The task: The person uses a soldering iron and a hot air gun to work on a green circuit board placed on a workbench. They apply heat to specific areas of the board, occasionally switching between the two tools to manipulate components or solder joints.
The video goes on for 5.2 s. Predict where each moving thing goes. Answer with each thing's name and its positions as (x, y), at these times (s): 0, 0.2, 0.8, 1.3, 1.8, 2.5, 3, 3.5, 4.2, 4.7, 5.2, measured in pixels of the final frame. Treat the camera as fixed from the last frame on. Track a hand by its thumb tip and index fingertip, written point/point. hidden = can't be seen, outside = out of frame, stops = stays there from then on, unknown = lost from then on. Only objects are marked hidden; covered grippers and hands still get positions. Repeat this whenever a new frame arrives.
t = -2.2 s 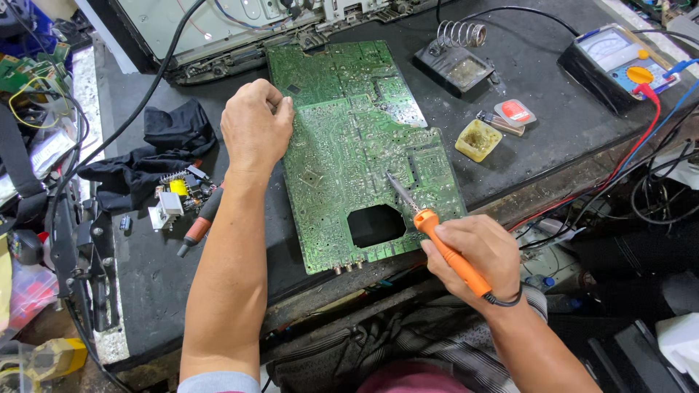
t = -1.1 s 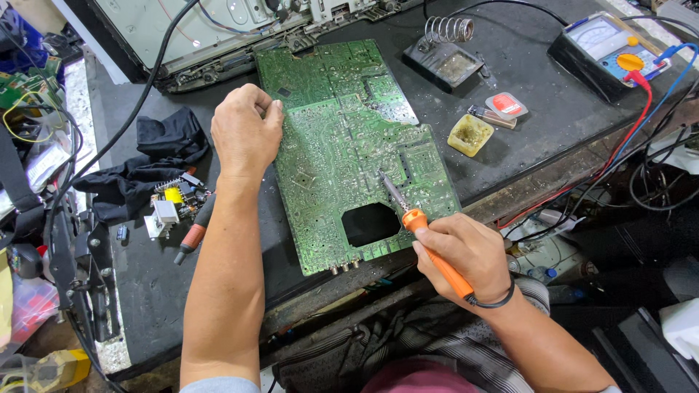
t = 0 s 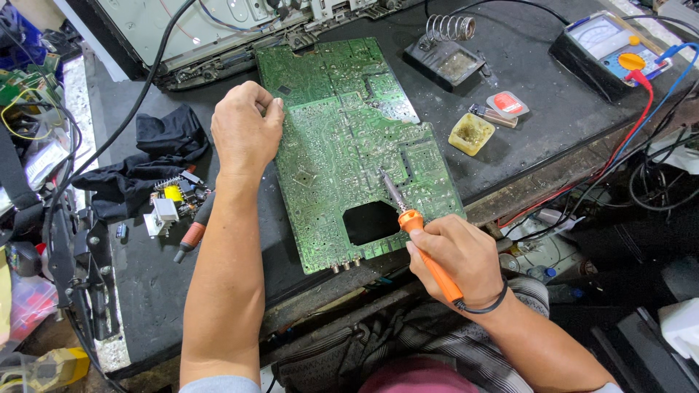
orange soldering iron: (418, 231) (418, 232) (429, 228) (448, 215) (447, 213) (450, 211) (451, 210) (448, 211) (440, 222) stops
right hand: (411, 243)/(413, 240) (411, 243)/(413, 240) (419, 239)/(426, 233) (445, 224)/(460, 212) (448, 223)/(462, 209) (449, 216)/(461, 207) (452, 216)/(464, 207) (447, 217)/(460, 209) (431, 229)/(448, 222) stops

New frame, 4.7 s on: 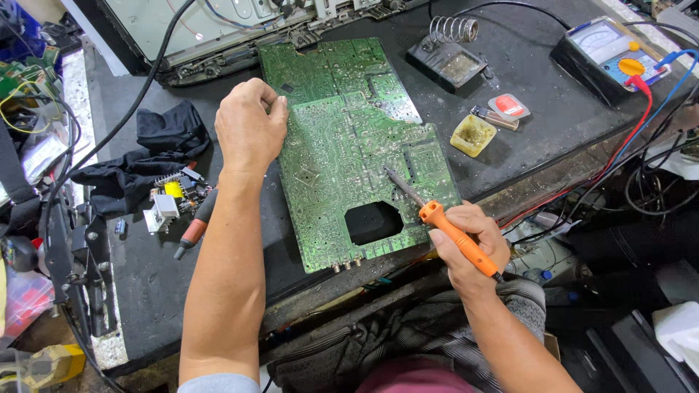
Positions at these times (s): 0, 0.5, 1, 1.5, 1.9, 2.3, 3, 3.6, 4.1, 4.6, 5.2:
orange soldering iron: (441, 221) (442, 220) (432, 227) (419, 232) (414, 237) (436, 226) (434, 226) (420, 230) (404, 238) (415, 237) (442, 220)
right hand: (431, 229)/(451, 221) (434, 228)/(453, 221) (419, 237)/(438, 228) (402, 240)/(424, 233) (394, 248)/(417, 239) (421, 238)/(441, 229) (419, 234)/(439, 224) (403, 239)/(423, 227) (377, 263)/(412, 238) (395, 262)/(423, 239) (437, 236)/(451, 214)

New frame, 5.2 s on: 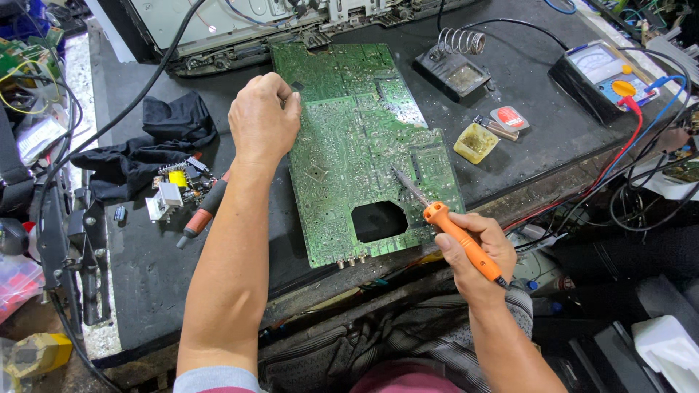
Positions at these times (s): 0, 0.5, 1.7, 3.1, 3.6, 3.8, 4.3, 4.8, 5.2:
orange soldering iron: (447, 223) (458, 215) (460, 205) (457, 212) (458, 214) (454, 214) (453, 216) (439, 229) (438, 230)
right hand: (441, 237)/(455, 217) (453, 229)/(464, 211) (456, 226)/(465, 202) (451, 230)/(466, 207) (460, 226)/(470, 209) (448, 231)/(462, 211) (445, 240)/(458, 216) (424, 247)/(442, 226) (424, 248)/(442, 227)

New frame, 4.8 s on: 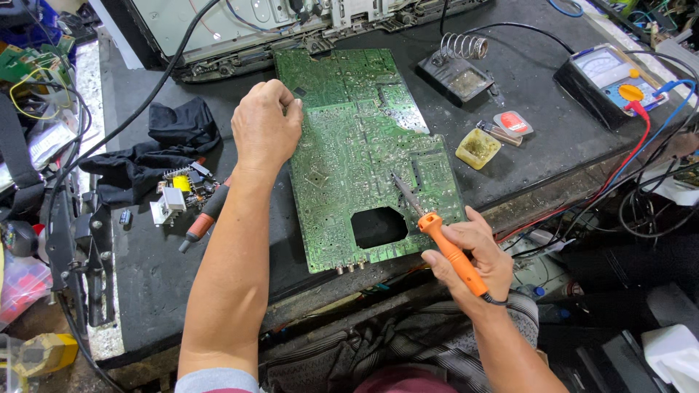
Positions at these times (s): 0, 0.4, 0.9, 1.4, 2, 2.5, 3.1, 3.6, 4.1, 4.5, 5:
orange soldering iron: (439, 235) (438, 236) (447, 231) (449, 228) (449, 228) (451, 228) (453, 227) (460, 220) (466, 207) (468, 201) (471, 188)
right hand: (424, 252)/(442, 232) (424, 253)/(442, 233) (440, 247)/(457, 228) (443, 248)/(459, 228) (445, 247)/(461, 227) (448, 246)/(463, 225) (451, 244)/(466, 223) (464, 232)/(474, 213) (473, 223)/(475, 198) (475, 218)/(476, 194) (481, 206)/(478, 181)

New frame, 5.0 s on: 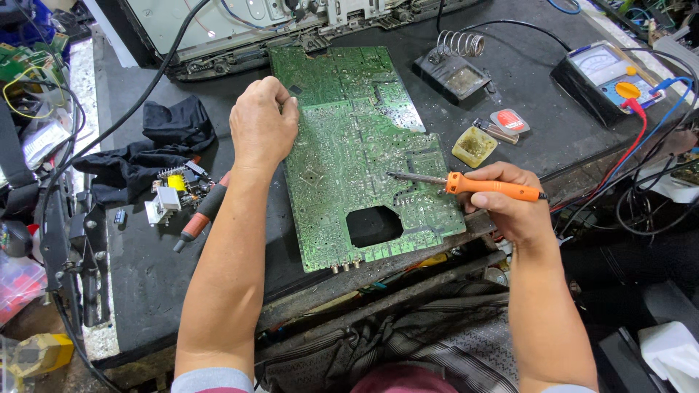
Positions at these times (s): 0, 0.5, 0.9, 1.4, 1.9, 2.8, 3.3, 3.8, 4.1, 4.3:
orange soldering iron: (467, 186) (462, 203) (461, 200) (454, 210) (456, 209) (451, 217) (445, 227) stops
red and black desoldering pump: (211, 201) (211, 201) (211, 201) (211, 201) (211, 201) (224, 172) (250, 152) (332, 184) (341, 166) (339, 145)
left hand: (290, 102)/(283, 107) (286, 100)/(277, 106) (251, 173)/(259, 164) (283, 227)/(273, 208) (277, 207)/(265, 194) (232, 180)/(219, 166) (267, 148)/(248, 122) (272, 163)/(355, 193) (333, 158)/(356, 157) (358, 138)/(351, 120)
right hand: (478, 203)/(475, 179) (466, 219)/(470, 192) (465, 215)/(470, 189) (454, 227)/(463, 203) (459, 218)/(465, 200) (447, 228)/(458, 208) (433, 243)/(449, 220) (435, 242)/(450, 221) (440, 234)/(454, 214) (444, 232)/(456, 215)

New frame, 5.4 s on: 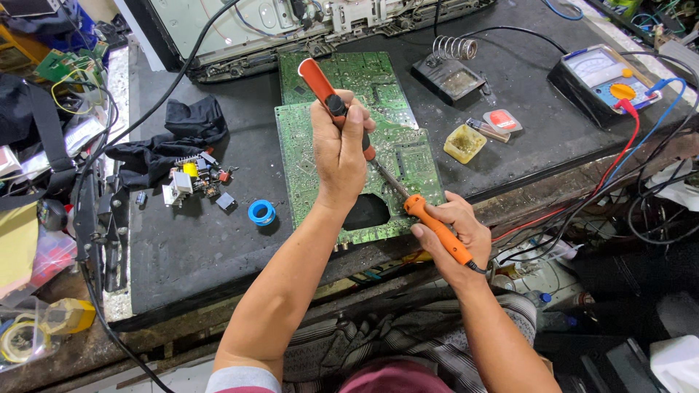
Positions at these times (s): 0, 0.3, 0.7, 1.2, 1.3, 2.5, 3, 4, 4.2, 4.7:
orange soldering iron: (425, 215) (438, 215) (517, 180) (520, 157) (513, 156) (449, 193) (448, 197) (443, 197) (442, 196) (434, 204)
red and black desoldering pump: (340, 112) (357, 116) (320, 141) (293, 209) (295, 209) (254, 216) (266, 216) stops
left hand: (353, 110)/(353, 98) (374, 122)/(378, 110) (339, 149)/(341, 130) (280, 194)/(301, 200) (281, 193)/(304, 195) (270, 207)/(261, 191) (292, 214)/(276, 192) (286, 213)/(269, 194) stops
right hand: (417, 226)/(430, 210) (434, 223)/(444, 209) (498, 189)/(525, 172) (509, 147)/(517, 152) (504, 149)/(510, 150) (446, 200)/(460, 188) (446, 205)/(460, 189) (440, 208)/(454, 191) (439, 208)/(453, 190) (427, 223)/(439, 202)

